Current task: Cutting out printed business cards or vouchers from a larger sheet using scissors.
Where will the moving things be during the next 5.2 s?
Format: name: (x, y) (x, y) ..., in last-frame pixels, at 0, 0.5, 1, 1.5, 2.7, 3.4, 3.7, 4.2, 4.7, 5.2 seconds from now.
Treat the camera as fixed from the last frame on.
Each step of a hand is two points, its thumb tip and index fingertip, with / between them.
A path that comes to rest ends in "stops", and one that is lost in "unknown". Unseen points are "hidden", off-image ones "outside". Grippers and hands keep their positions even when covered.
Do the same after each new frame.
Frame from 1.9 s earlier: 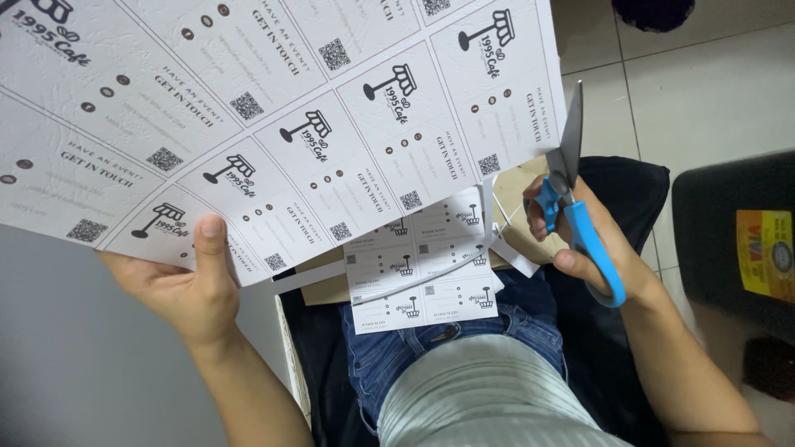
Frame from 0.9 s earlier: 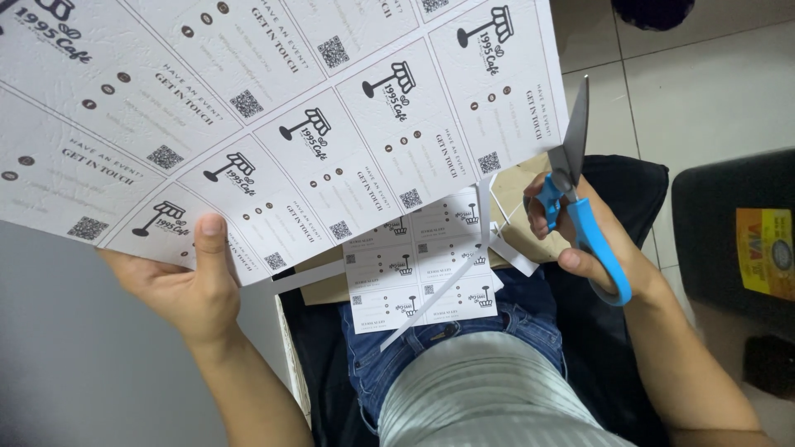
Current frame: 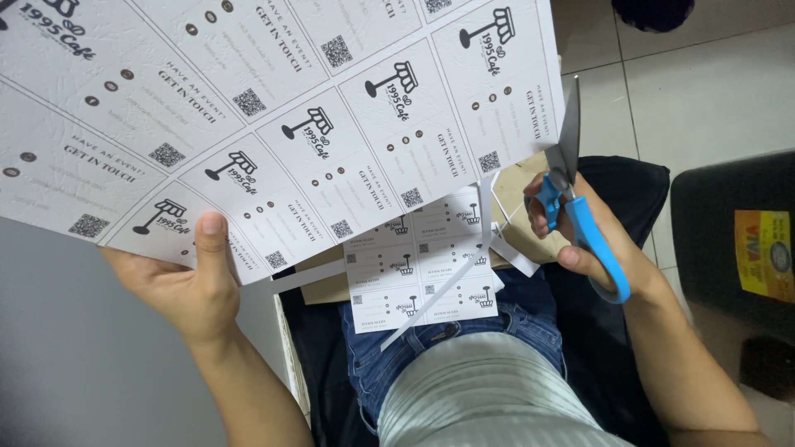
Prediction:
right hand: (556, 256)/(528, 190) (559, 258)/(528, 190) (557, 256)/(529, 188) (560, 258)/(530, 189) (572, 249)/(524, 200) (574, 247)/(528, 208) (576, 246)/(529, 211) (572, 247)/(530, 213) (563, 244)/(533, 212) (554, 246)/(535, 212)

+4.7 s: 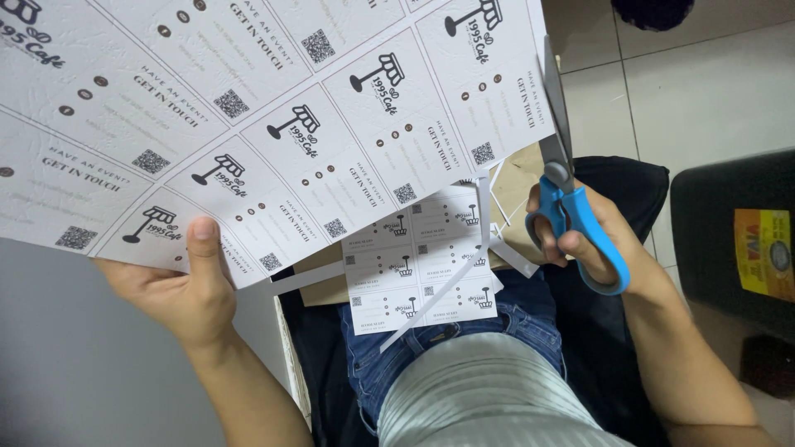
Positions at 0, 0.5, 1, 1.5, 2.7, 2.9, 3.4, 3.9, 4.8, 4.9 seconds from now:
large printed business card sheet: (263, 102) (263, 103) (265, 104) (277, 111) (288, 114) (293, 117) stops
blue-handled scissors: (563, 183) (561, 182) (557, 179) (560, 173) (560, 162) (561, 156) (557, 154) (563, 138) stops
left hand: (199, 219)/(95, 198) (198, 217)/(99, 197) (202, 221)/(104, 200) (207, 223)/(120, 202) (216, 227)/(130, 201) (218, 229)/(144, 207) (216, 232)/(139, 207) (217, 237)/(152, 215) stops
right hand: (559, 239)/(529, 207) (551, 241)/(531, 206) (555, 238)/(528, 206) (550, 231)/(527, 200) (543, 214)/(527, 191) (549, 207)/(526, 185) (539, 206)/(525, 186) (545, 187)/(522, 158) (529, 184)/(519, 158) (528, 184)/(517, 153)

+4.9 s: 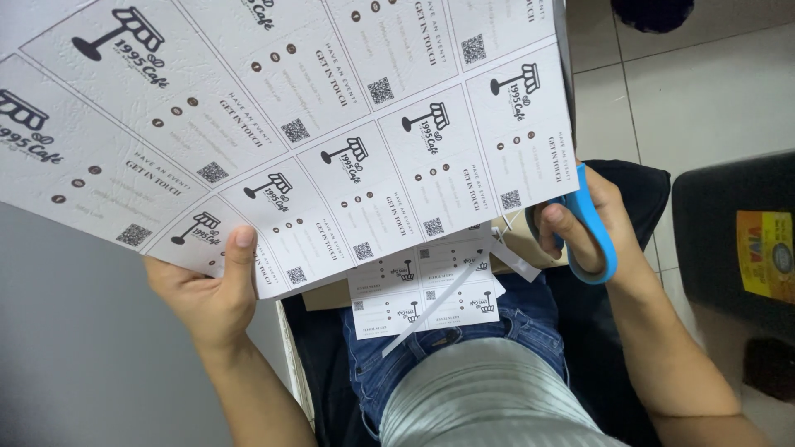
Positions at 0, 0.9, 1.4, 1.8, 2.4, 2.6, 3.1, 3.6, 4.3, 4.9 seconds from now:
large printed business card sheet: (327, 127) (325, 128) (323, 132) (329, 141) (334, 146) (335, 148) (334, 147) (342, 153) stops
blue-handled scissors: (578, 170) (577, 189) (575, 188) (574, 170) (573, 152) (573, 150) (572, 151) (575, 139) (577, 153) (576, 164)
left hand: (238, 228)/(182, 199) (237, 228)/(193, 202) (238, 231)/(206, 209) (242, 242)/(196, 209) (247, 246)/(200, 213) (248, 247)/(205, 218) (250, 246)/(209, 220) (254, 251)/(216, 224) (256, 252)/(222, 227) (253, 253)/(222, 227)
right hand: (543, 210)/(533, 180) (531, 187)/(523, 174) (534, 187)/(523, 177) (533, 188)/(520, 161) (538, 177)/(519, 138) (539, 182)/(521, 143) (531, 175)/(522, 147) (532, 187)/(526, 145) (522, 149)/(519, 136) (516, 148)/(514, 123)

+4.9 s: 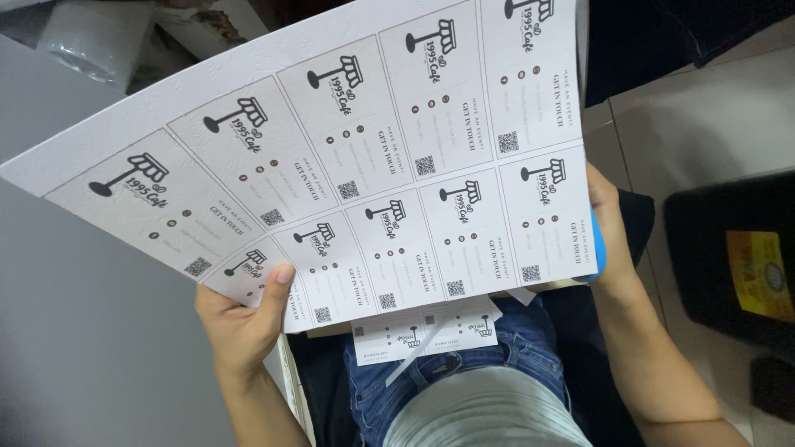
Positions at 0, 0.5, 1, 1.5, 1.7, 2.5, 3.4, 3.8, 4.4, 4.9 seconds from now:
large printed business card sheet: (373, 189) (366, 194) (373, 194) (375, 196) (396, 204) (392, 270) (301, 221) (310, 225) stops
blue-handled scissors: (595, 223) (586, 177) (588, 188) (592, 234) (602, 274) (496, 325) (512, 357) (499, 369) (523, 354) (525, 352)
left hand: (282, 273)/(257, 245) (274, 274)/(244, 247) (280, 275)/(258, 251) (280, 272)/(259, 247) (292, 261)/(275, 235) (315, 322)/(311, 285) (290, 278)/(232, 233) (291, 278)/(230, 245) (287, 291)/(229, 250) (286, 289)/(229, 251)
right hand: (539, 203)/(538, 179) (524, 191)/(523, 162) (527, 250)/(526, 225) (523, 206)/(526, 160) (535, 234)/(543, 188) (470, 338)/(476, 331) (488, 393)/(490, 371) (486, 419)/(477, 384) (522, 413)/(500, 363) (531, 414)/(497, 356)

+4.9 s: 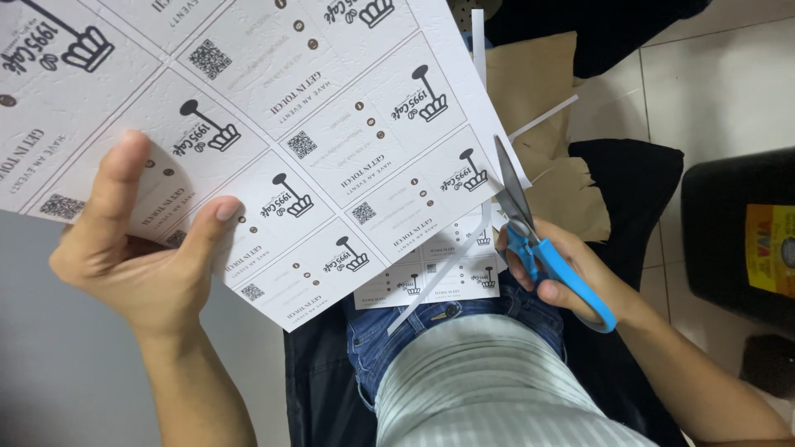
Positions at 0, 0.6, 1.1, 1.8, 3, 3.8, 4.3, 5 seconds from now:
left hand: (229, 194)/(131, 143) (228, 191)/(130, 137) (228, 191)/(129, 138) (231, 190)/(135, 137) (224, 194)/(131, 143) (227, 193)/(138, 144) (230, 194)/(139, 142) (235, 203)/(145, 154)
right hand: (541, 295)/(499, 247) (530, 283)/(498, 238) (526, 275)/(497, 231) (529, 273)/(500, 238) (529, 280)/(501, 246) (530, 281)/(502, 256) (534, 280)/(501, 256) (535, 268)/(493, 246)

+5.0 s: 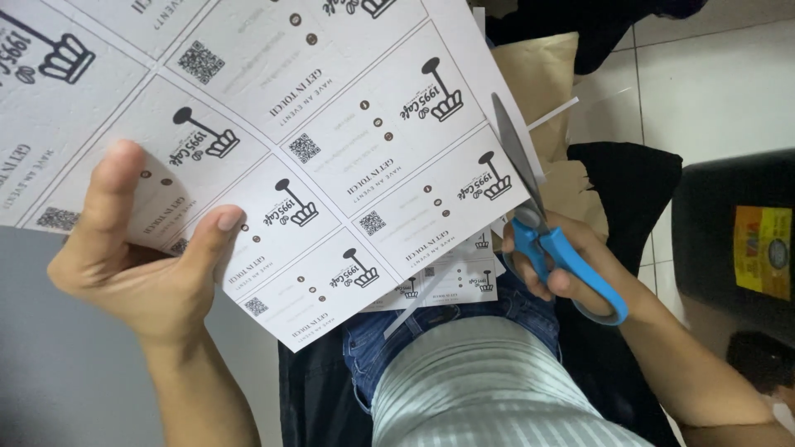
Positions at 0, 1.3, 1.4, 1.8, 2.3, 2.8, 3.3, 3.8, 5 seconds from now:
large printed business card sheet: (242, 114) (245, 116) (246, 114) (243, 115) (246, 116) (249, 116) (248, 115) (254, 116) (187, 92)
blue-handled scissors: (539, 222) (535, 214) (535, 213) (531, 213) (531, 213) (531, 212) (528, 210) (527, 204) (519, 200)
left hand: (228, 205)/(124, 158) (231, 205)/(127, 157) (232, 205)/(126, 157) (231, 205)/(127, 158) (232, 206)/(131, 162) (233, 207)/(131, 159) (231, 206)/(128, 156) (236, 210)/(140, 162) (232, 217)/(141, 163)
right hand: (553, 277)/(507, 249) (531, 271)/(504, 233) (532, 271)/(502, 232) (529, 272)/(497, 233) (525, 272)/(502, 238) (525, 271)/(507, 239) (521, 270)/(508, 235) (522, 261)/(504, 228) (505, 248)/(490, 214)

